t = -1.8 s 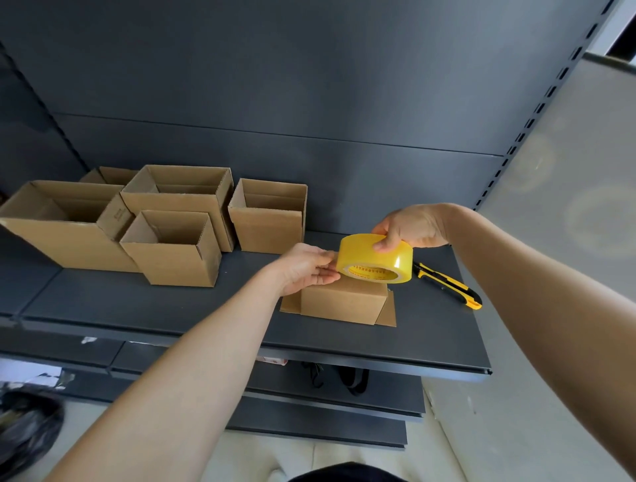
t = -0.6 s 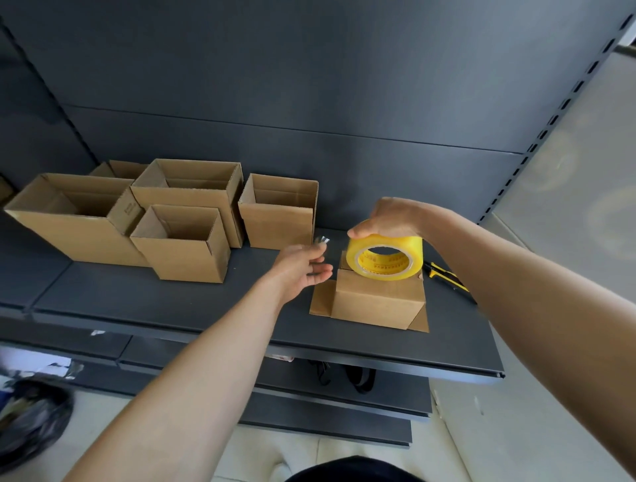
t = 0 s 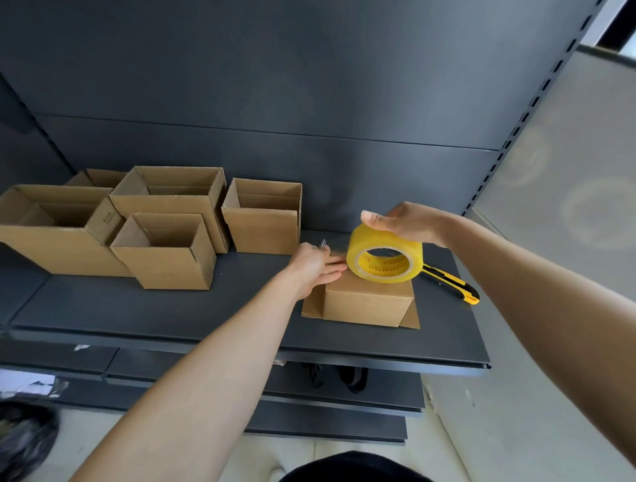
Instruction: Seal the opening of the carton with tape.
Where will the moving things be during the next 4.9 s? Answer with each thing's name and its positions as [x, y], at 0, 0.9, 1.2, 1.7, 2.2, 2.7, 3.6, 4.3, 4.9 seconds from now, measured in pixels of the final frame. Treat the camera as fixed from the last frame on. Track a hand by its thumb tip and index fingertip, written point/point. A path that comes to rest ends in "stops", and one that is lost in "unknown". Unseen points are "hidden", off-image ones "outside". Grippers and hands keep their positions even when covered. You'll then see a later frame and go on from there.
yellow tape roll: [385, 254] [385, 267] [383, 267] [384, 265] [386, 260] [458, 263] [445, 293] [417, 315] [412, 321]
small brown cardboard carton: [366, 297] [366, 297] [366, 297] [365, 295] [383, 295] [390, 284] [402, 280] [377, 279] [372, 277]
left hand: [329, 247]/[325, 248] [315, 267]/[312, 271] [322, 269]/[318, 279] [353, 294]/[350, 249] [365, 304]/[359, 256] [363, 298]/[347, 250] [360, 259]/[344, 242] [344, 246]/[316, 242] [391, 284]/[356, 250]
right hand: [357, 210]/[378, 234] [338, 250]/[364, 243] [338, 249]/[363, 242] [339, 245]/[365, 242] [352, 233]/[380, 239] [407, 244]/[444, 245] [409, 269]/[435, 274] [386, 280]/[405, 288] [391, 303]/[398, 315]

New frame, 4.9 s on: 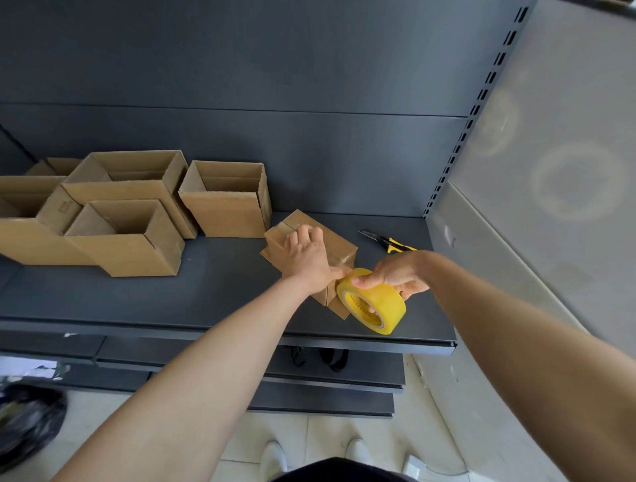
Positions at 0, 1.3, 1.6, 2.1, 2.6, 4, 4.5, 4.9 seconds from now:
yellow tape roll: [372, 301] [349, 301] [347, 299] [353, 304] [343, 302] [332, 300] [326, 299] [329, 313]
small brown cardboard carton: [313, 258] [312, 251] [310, 251] [310, 246] [309, 244] [307, 230] stops
yellow and black utility knife: [396, 247] [396, 247] [396, 247] [396, 247] [403, 248] [365, 260] [367, 253] [393, 266]
left hand: [352, 264]/[318, 231] [333, 255]/[315, 234] [324, 267]/[315, 256] [348, 271]/[305, 242] [335, 275]/[299, 269] [326, 269]/[318, 277] [318, 267]/[319, 276] [334, 278]/[331, 288]
right hand: [348, 284]/[361, 296] [343, 304]/[341, 298] [338, 301]/[334, 296] [355, 311]/[343, 308] [413, 270]/[413, 251] [389, 267]/[368, 250] [393, 265]/[372, 244] [416, 276]/[412, 260]

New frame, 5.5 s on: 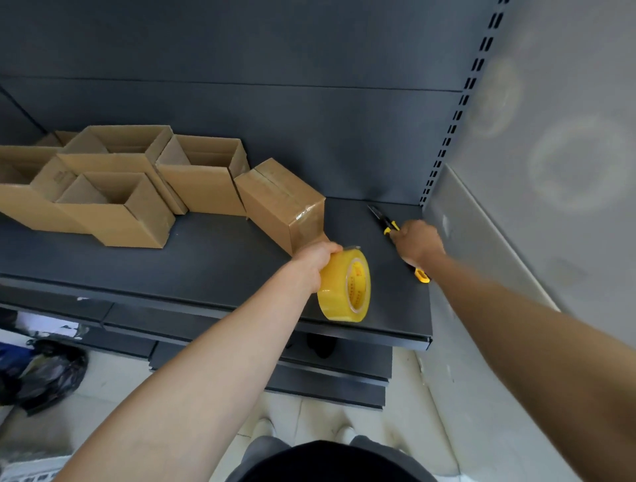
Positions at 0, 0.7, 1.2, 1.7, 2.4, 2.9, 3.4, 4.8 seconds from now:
yellow tape roll: [345, 285] [373, 283] [374, 288] [352, 284] stops
small brown cardboard carton: [281, 206] [281, 206] [281, 206] [281, 206] [284, 216] [286, 225] [290, 217] [266, 240]
left hand: [345, 249]/[339, 252] [359, 247]/[360, 253] [358, 286]/[344, 278] [264, 186]/[272, 184] [282, 193]/[259, 172] [280, 202]/[253, 188] [257, 198]/[253, 203] [227, 225]/[222, 226]
right hand: [392, 231]/[400, 239] [380, 250]/[377, 254] [370, 255]/[367, 253] [352, 232]/[360, 232] [328, 193]/[328, 207] [325, 192]/[328, 214] [336, 174]/[337, 196] [289, 211]/[312, 200]

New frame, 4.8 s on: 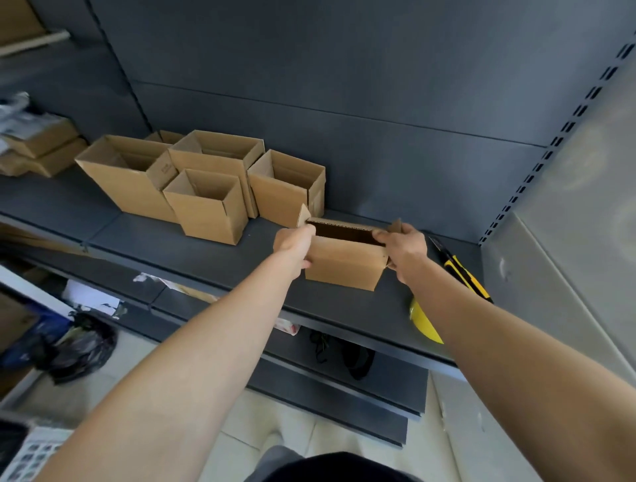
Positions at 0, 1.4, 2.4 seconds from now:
small brown cardboard carton: [345, 253] [256, 211] [233, 208]
left hand: [314, 234]/[304, 234] [231, 219]/[233, 214] [142, 183]/[144, 193]
right hand: [371, 231]/[388, 224] [307, 177]/[316, 201] [229, 182]/[253, 191]

